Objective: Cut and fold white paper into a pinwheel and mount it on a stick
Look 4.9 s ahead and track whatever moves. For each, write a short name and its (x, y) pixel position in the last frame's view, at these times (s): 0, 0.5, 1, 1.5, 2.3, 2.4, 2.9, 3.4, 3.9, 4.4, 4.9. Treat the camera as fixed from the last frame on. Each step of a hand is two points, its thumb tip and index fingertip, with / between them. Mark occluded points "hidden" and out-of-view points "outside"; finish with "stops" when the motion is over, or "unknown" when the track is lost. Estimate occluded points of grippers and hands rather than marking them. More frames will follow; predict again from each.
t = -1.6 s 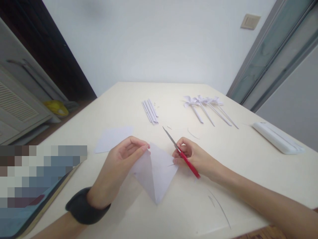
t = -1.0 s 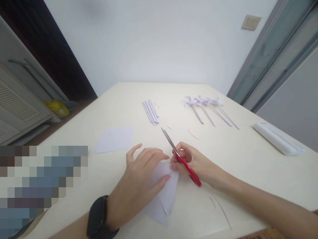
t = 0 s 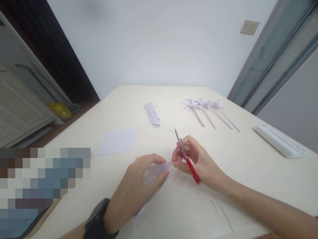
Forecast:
red-handled scissors: (186, 156) (183, 163) (181, 169) (181, 169) (180, 170) (180, 170) (180, 171) (179, 175) (181, 162) (174, 169) (173, 170)
folded white paper with slits: (153, 178) (159, 202) (158, 207) (157, 208) (155, 202) (157, 202) (157, 203) (159, 206) (152, 198) (154, 202) (147, 201)
left hand: (166, 170)/(166, 166) (165, 174)/(168, 168) (166, 172)/(168, 176) (166, 172)/(167, 174) (167, 170)/(170, 174) (168, 170)/(169, 175) (168, 173)/(169, 177) (169, 174)/(170, 178) (157, 165)/(159, 168) (163, 169)/(167, 171) (163, 168)/(162, 172)
right hand: (174, 167)/(183, 154) (173, 170)/(180, 158) (170, 176)/(179, 162) (174, 176)/(180, 163) (185, 178)/(180, 164) (185, 178)/(181, 164) (186, 181)/(180, 164) (185, 182)/(181, 166) (179, 170)/(180, 159) (180, 177)/(178, 165) (172, 177)/(175, 163)

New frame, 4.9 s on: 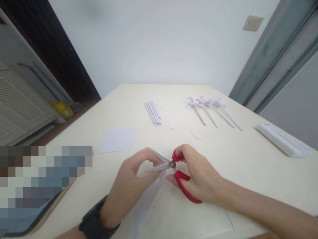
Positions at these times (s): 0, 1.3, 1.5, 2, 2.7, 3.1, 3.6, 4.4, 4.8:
folded white paper with slits: (149, 198) (154, 189) (156, 187) (155, 188) (155, 192) (154, 192) (156, 194) stops
left hand: (164, 165)/(164, 169) (160, 167)/(165, 167) (161, 168)/(165, 169) (159, 167)/(164, 169) (163, 171)/(163, 171) (162, 169)/(163, 171) (161, 173)/(163, 173) stops
right hand: (174, 175)/(177, 161) (173, 177)/(176, 164) (174, 176)/(177, 164) (175, 174)/(181, 165) (178, 176)/(178, 165) (179, 175)/(179, 164) (177, 177)/(178, 163) (183, 176)/(178, 163) (186, 177)/(180, 165)

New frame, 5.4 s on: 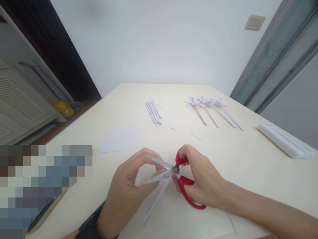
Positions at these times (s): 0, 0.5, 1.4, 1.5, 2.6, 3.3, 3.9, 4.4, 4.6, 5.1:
red-handled scissors: (177, 172) (177, 172) (183, 154) (183, 154) (184, 165) (184, 156) (185, 161) (182, 163) (181, 163) (182, 165)
folded white paper with slits: (158, 196) (157, 195) (161, 198) (161, 195) (170, 189) (162, 203) (157, 204) (160, 202) (160, 201) (158, 203)
left hand: (164, 172)/(165, 174) (160, 174)/(164, 174) (157, 160)/(157, 162) (157, 160)/(156, 162) (174, 186)/(182, 173) (168, 175)/(174, 176) (170, 172)/(173, 175) (171, 174)/(171, 172) (171, 174)/(171, 171) (169, 174)/(171, 169)
right hand: (186, 178)/(179, 164) (187, 178)/(181, 166) (178, 171)/(185, 160) (178, 171)/(185, 161) (177, 183)/(181, 163) (179, 172)/(184, 161) (176, 175)/(184, 157) (175, 176)/(183, 158) (176, 176)/(181, 160) (178, 177)/(182, 161)

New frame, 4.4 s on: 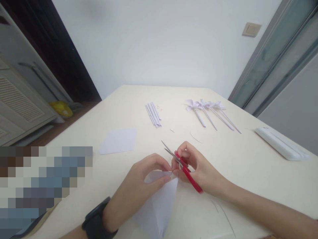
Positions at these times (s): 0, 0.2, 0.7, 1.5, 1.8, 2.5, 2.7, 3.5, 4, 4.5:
red-handled scissors: (182, 165) (180, 164) (181, 166) (179, 170) (178, 170) (179, 171) (180, 170) (180, 176) (179, 178) (176, 173)
folded white paper with slits: (160, 202) (160, 202) (157, 203) (157, 205) (158, 206) (159, 205) (159, 204) (161, 210) (162, 204) (156, 205)
left hand: (171, 175)/(171, 173) (170, 176)/(170, 172) (168, 175)/(171, 171) (169, 175)/(173, 174) (169, 175)/(174, 175) (165, 176)/(171, 176) (168, 173)/(170, 177) (169, 177)/(169, 181) (168, 179)/(171, 181) (161, 174)/(164, 174)
right hand: (175, 177)/(182, 160) (176, 178)/(181, 162) (177, 178)/(182, 162) (180, 178)/(181, 164) (180, 180)/(182, 165) (183, 180)/(182, 165) (185, 181)/(183, 165) (191, 183)/(185, 168) (189, 185)/(183, 168) (177, 182)/(179, 167)

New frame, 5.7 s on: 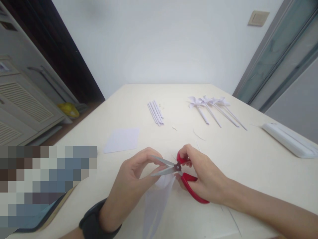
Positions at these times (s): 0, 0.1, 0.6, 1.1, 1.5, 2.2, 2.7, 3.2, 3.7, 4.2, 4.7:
red-handled scissors: (179, 170) (180, 170) (180, 170) (181, 171) (185, 165) (184, 156) (187, 152) (187, 153) (187, 160) (188, 155) (186, 160)
folded white paper with slits: (158, 202) (161, 203) (159, 202) (160, 204) (157, 200) (161, 179) (163, 171) (162, 172) (167, 177) (164, 182) (165, 191)
left hand: (165, 167)/(165, 170) (166, 168)/(165, 170) (168, 169)/(167, 172) (168, 171)/(169, 173) (163, 164)/(163, 167) (156, 152)/(155, 153) (153, 147)/(151, 144) (154, 149)/(153, 140) (172, 177)/(181, 165) (166, 173)/(173, 166) (169, 172)/(170, 169)
right hand: (187, 177)/(183, 165) (185, 176)/(182, 164) (190, 178)/(182, 165) (191, 178)/(185, 167) (183, 171)/(188, 164) (180, 174)/(184, 161) (183, 163)/(187, 157) (183, 167)/(187, 157) (183, 174)/(186, 159) (182, 169)/(187, 157) (180, 172)/(187, 156)

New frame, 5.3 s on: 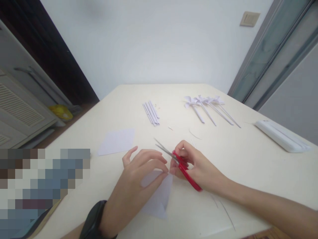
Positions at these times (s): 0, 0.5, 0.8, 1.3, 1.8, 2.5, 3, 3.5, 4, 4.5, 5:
red-handled scissors: (179, 162) (184, 153) (182, 163) (181, 168) (180, 166) (181, 166) (181, 167) (180, 168) (182, 158) (174, 170) (174, 172)
folded white paper with slits: (158, 194) (159, 200) (164, 205) (165, 208) (165, 208) (171, 208) (173, 208) (168, 209) (158, 206) (158, 202) (157, 205)
left hand: (162, 172)/(166, 176) (164, 165)/(164, 170) (170, 175)/(167, 181) (172, 181)/(167, 183) (172, 179)/(169, 182) (169, 179)/(171, 178) (170, 179)/(168, 181) (169, 177)/(171, 176) (163, 171)/(165, 177) (163, 169)/(162, 173) (163, 172)/(164, 172)
right hand: (173, 172)/(179, 160) (177, 161)/(187, 148) (173, 178)/(183, 157) (173, 191)/(181, 161) (175, 184)/(182, 161) (172, 183)/(183, 162) (172, 186)/(182, 160) (171, 184)/(181, 163) (174, 168)/(184, 154) (173, 185)/(177, 167) (175, 184)/(178, 169)

